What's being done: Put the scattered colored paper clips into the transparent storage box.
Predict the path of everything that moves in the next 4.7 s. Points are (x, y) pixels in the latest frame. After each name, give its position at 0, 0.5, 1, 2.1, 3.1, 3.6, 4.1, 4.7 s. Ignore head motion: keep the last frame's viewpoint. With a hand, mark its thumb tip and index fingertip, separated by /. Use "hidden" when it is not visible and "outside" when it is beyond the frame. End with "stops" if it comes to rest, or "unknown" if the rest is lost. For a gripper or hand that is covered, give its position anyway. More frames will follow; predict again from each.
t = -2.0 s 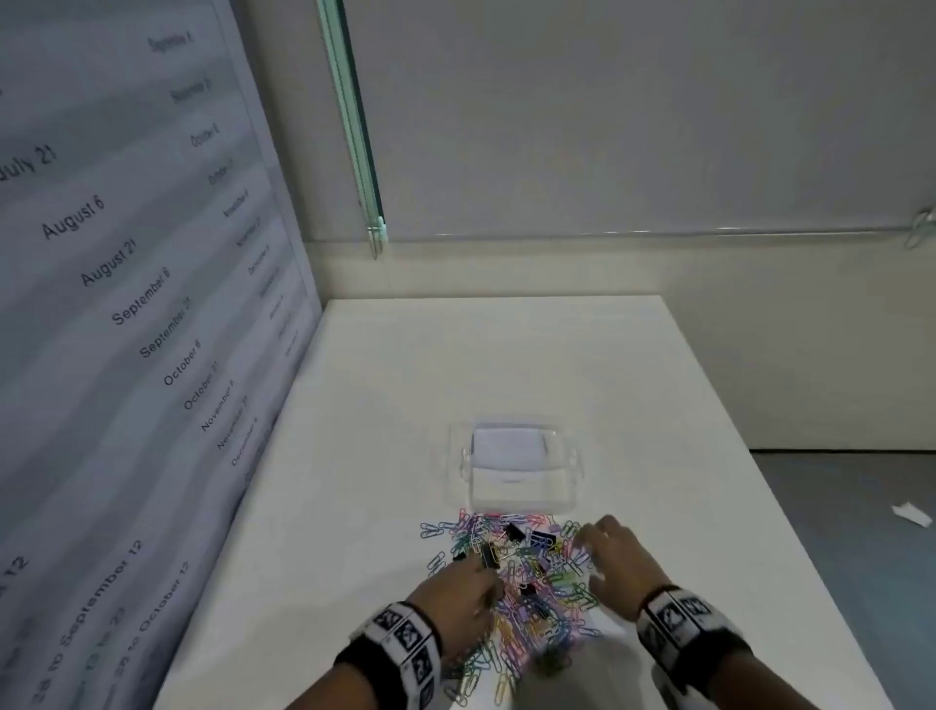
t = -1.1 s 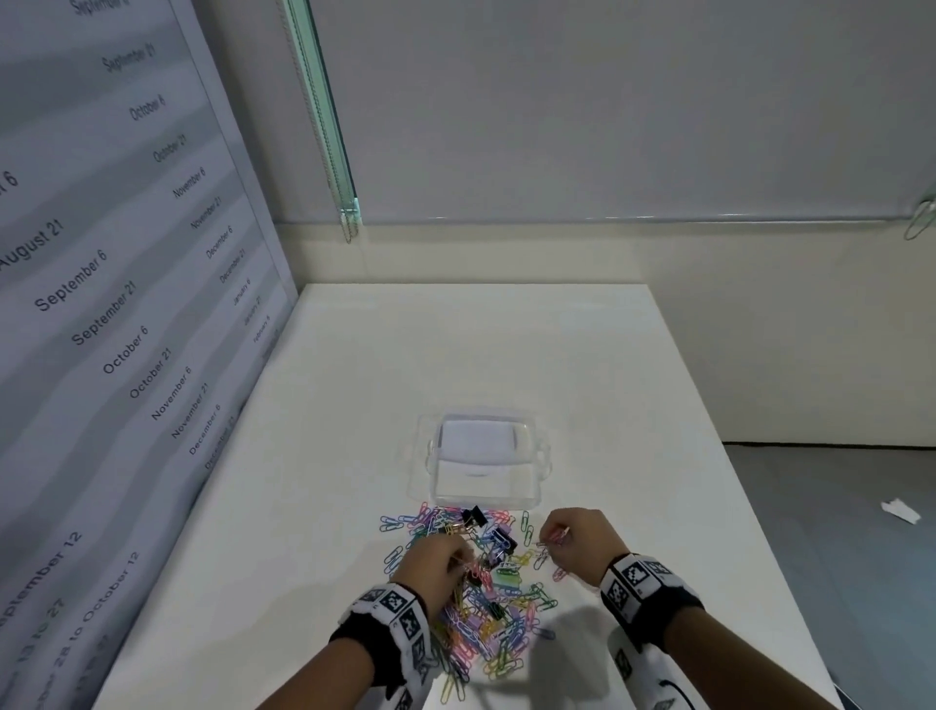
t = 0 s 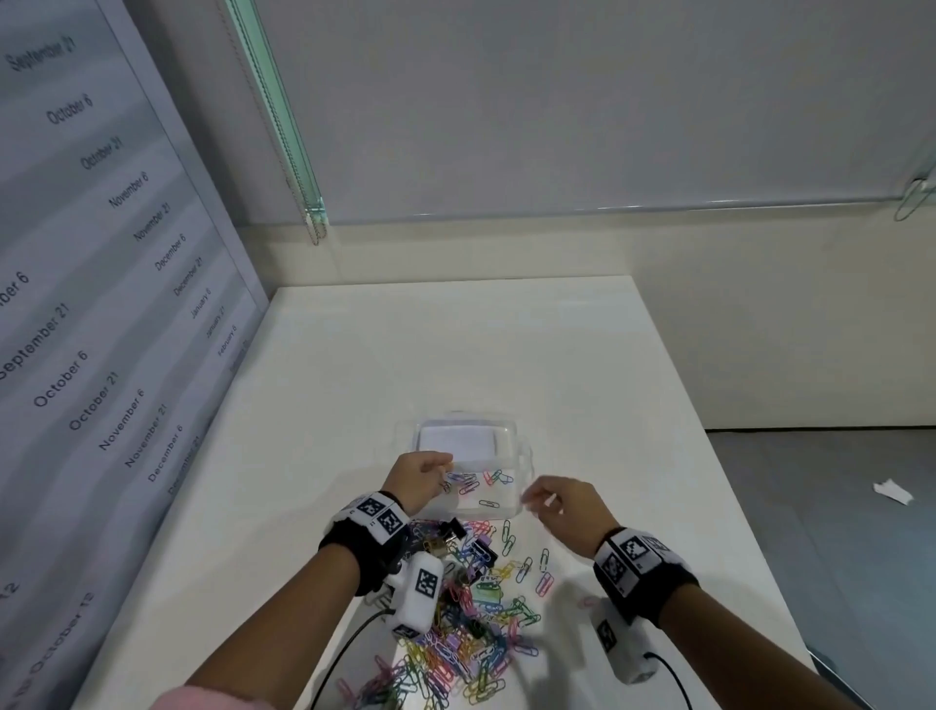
left hand: (436, 471)/(447, 460) (479, 634)/(469, 569) (456, 609)/(462, 570) (422, 495)/(444, 479) (465, 596)/(469, 550) (504, 705)/(509, 612) (479, 607)/(498, 610) (447, 496)/(454, 487)
right hand: (540, 504)/(521, 503) (504, 642)/(496, 555) (523, 602)/(513, 595) (503, 507)/(497, 502) (512, 632)/(510, 599) (525, 651)/(515, 593) (559, 612)/(541, 616) (519, 484)/(496, 489)

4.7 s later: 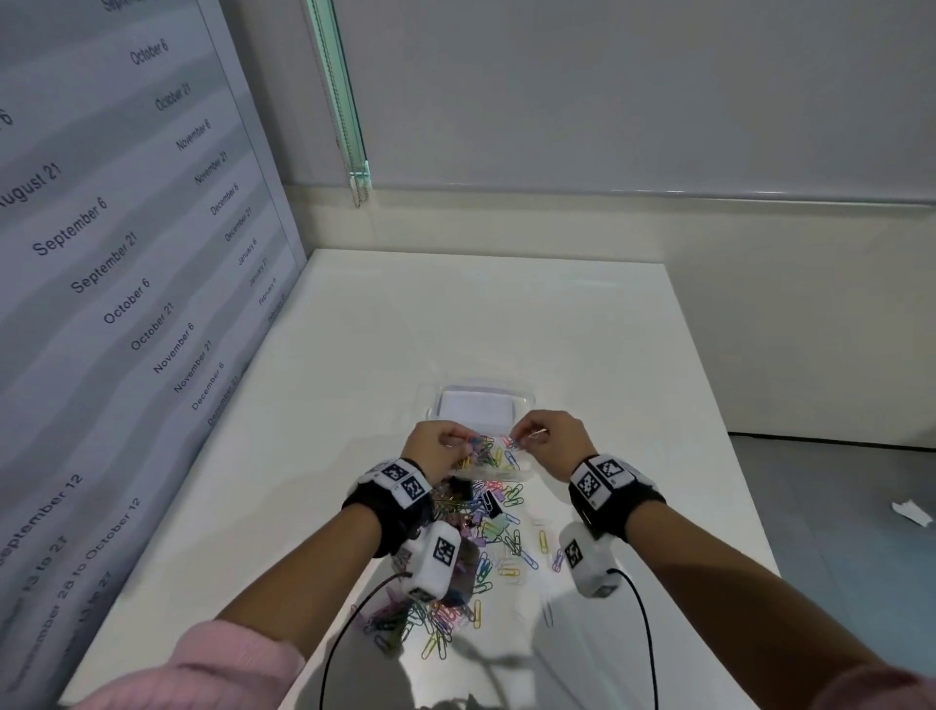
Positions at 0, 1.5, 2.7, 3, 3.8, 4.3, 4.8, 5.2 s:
left hand: (465, 448)/(472, 441) (477, 596)/(475, 541) (445, 470)/(461, 462) (452, 433)/(470, 421) (466, 556)/(476, 518) (466, 545)/(474, 536) (457, 524)/(468, 520) (445, 560)/(457, 549)
right hand: (534, 442)/(512, 444) (493, 591)/(497, 571) (524, 438)/(510, 436) (550, 458)/(534, 461) (503, 555)/(497, 539) (515, 554)/(504, 537) (514, 545)/(510, 543) (512, 543)/(492, 555)

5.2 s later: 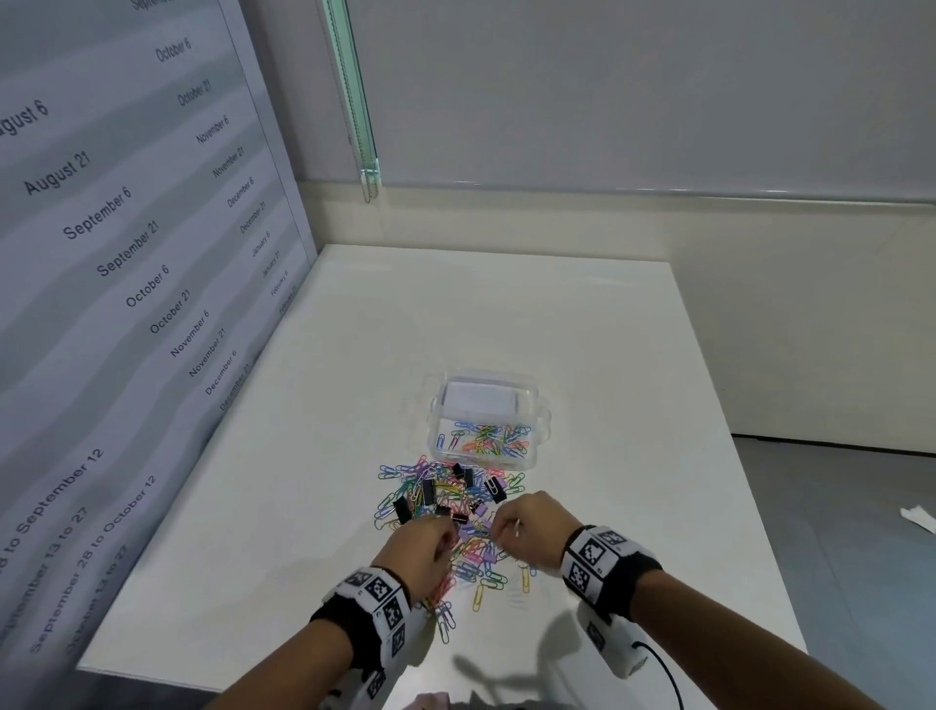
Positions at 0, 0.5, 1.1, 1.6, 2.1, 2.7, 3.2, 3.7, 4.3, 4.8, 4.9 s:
left hand: (447, 543)/(458, 533) (467, 565)/(468, 544) (462, 488)/(466, 488) (449, 433)/(472, 427) (431, 548)/(433, 528) (443, 582)/(435, 543) (403, 557)/(433, 549) (440, 474)/(461, 467) (454, 438)/(476, 419) (441, 603)/(433, 545) (450, 621)/(439, 542)
right hand: (512, 526)/(492, 538) (500, 579)/(493, 557) (508, 570)/(504, 562) (520, 518)/(512, 514) (506, 456)/(494, 448) (452, 614)/(441, 542) (477, 538)/(471, 537) (508, 432)/(498, 427) (506, 512)/(490, 525) (457, 590)/(450, 523) (456, 588)/(450, 528)

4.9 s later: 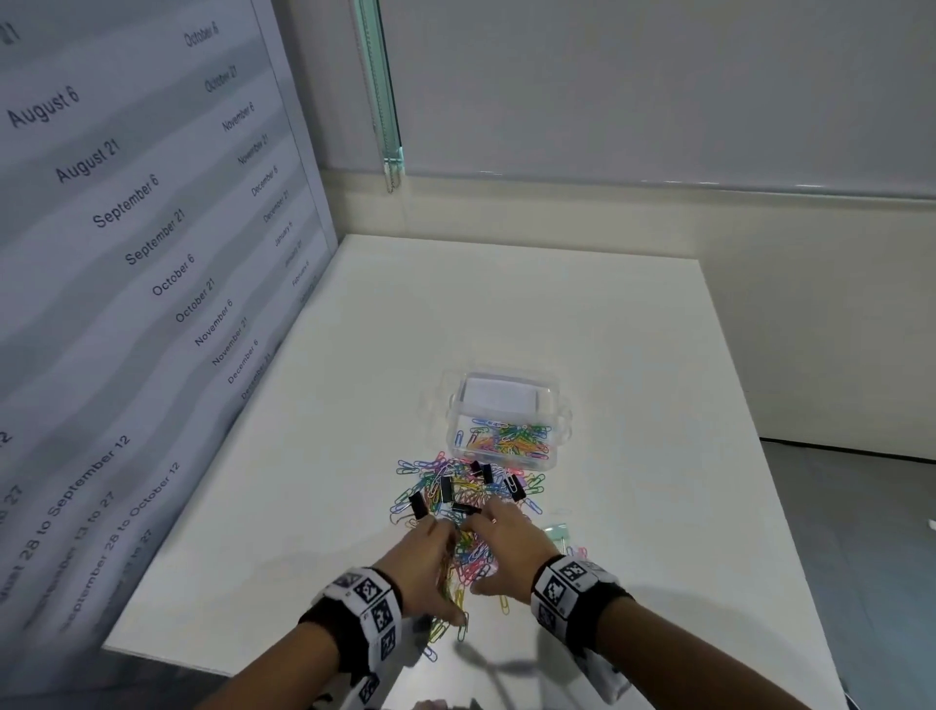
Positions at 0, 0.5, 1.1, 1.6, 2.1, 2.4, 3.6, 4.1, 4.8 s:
bunch of colored paper clips: hidden (515, 523) (528, 437) (522, 431) hidden hidden hidden hidden hidden
bunch of colored paper clips: hidden (476, 543) (475, 456) (485, 424) hidden hidden hidden hidden hidden
left hand: (467, 619)/(457, 540) (478, 554)/(485, 527) (478, 464)/(484, 458) (471, 417)/(492, 412) (467, 603)/(480, 518) (473, 577)/(479, 526) (469, 408)/(486, 421) (485, 470)/(489, 462) (458, 567)/(461, 541)
right hand: (473, 587)/(467, 526) (511, 520)/(504, 520) (526, 441)/(516, 439) (534, 438)/(516, 425) (494, 568)/(484, 527) (498, 557)/(493, 545) (540, 450)/(522, 442) (534, 541)/(516, 539) (496, 575)/(493, 563)

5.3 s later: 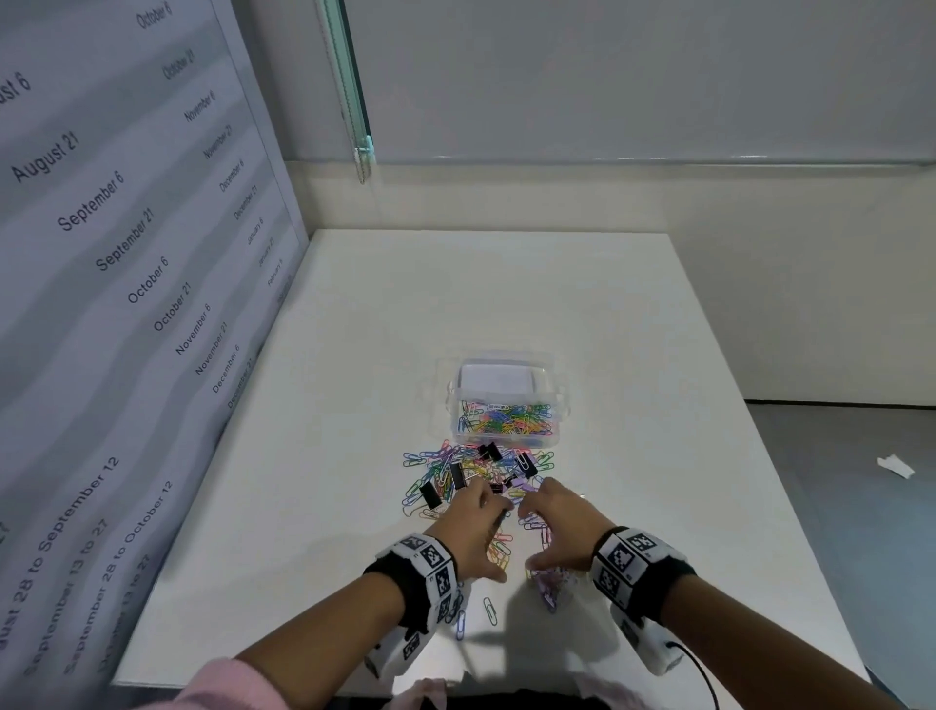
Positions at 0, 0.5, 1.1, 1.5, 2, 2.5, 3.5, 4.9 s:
large black binder clip: (525, 466) (525, 466) (525, 466) (534, 477) (576, 477) hidden hidden hidden
black binder clip: (490, 452) (490, 452) (490, 452) (490, 452) (497, 469) (487, 506) (487, 548) (487, 548)
small black binder clip: (497, 487) (497, 487) (497, 487) (497, 487) (497, 487) (505, 519) (498, 574) (498, 574)
small black binder clip: hidden hidden hidden hidden hidden (514, 487) (527, 505) (527, 505)
left hand: (510, 576)/(509, 500) (475, 501)/(491, 508) (476, 400)/(496, 399) (487, 417)/(503, 421) (483, 472)/(501, 452) (485, 511)/(497, 502) (467, 478)/(467, 467) (490, 446)/(506, 424)
right hand: (529, 562)/(525, 516) (537, 495)/(528, 497) (538, 445)/(521, 445) (535, 486)/(521, 469) (580, 491)/(565, 468) (552, 479)/(536, 463) (533, 482)/(524, 468) (516, 442)/(504, 432)

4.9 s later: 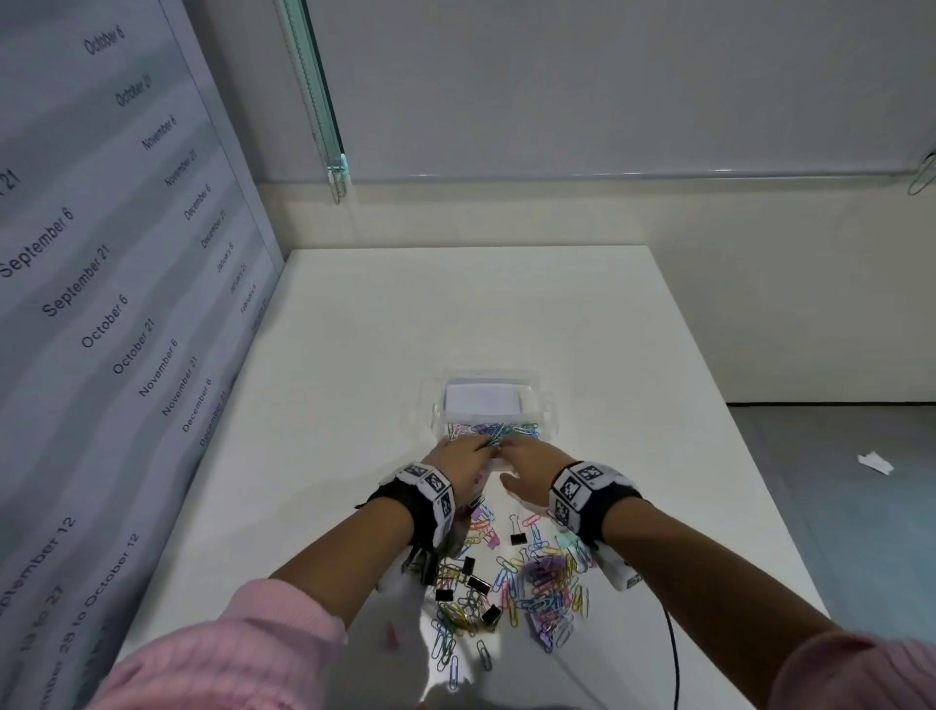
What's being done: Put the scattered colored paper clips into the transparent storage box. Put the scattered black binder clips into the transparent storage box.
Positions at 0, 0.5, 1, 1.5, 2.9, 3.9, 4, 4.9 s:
small black binder clip: (518, 537) (518, 537) (518, 537) (510, 546) (431, 515) stops
left hand: (479, 477)/(493, 451) (476, 475)/(482, 451) (484, 539)/(507, 520) (506, 546)/(501, 527) (498, 546)/(501, 533) (514, 542)/(514, 538) (510, 536)/(509, 530) (483, 545)/(485, 537)
right hand: (505, 472)/(492, 461) (530, 477)/(513, 460) (547, 573)/(538, 540) (568, 566)/(555, 555) (534, 572)/(532, 547) (555, 522)/(544, 506) (550, 516)/(531, 496) (525, 599)/(515, 541)

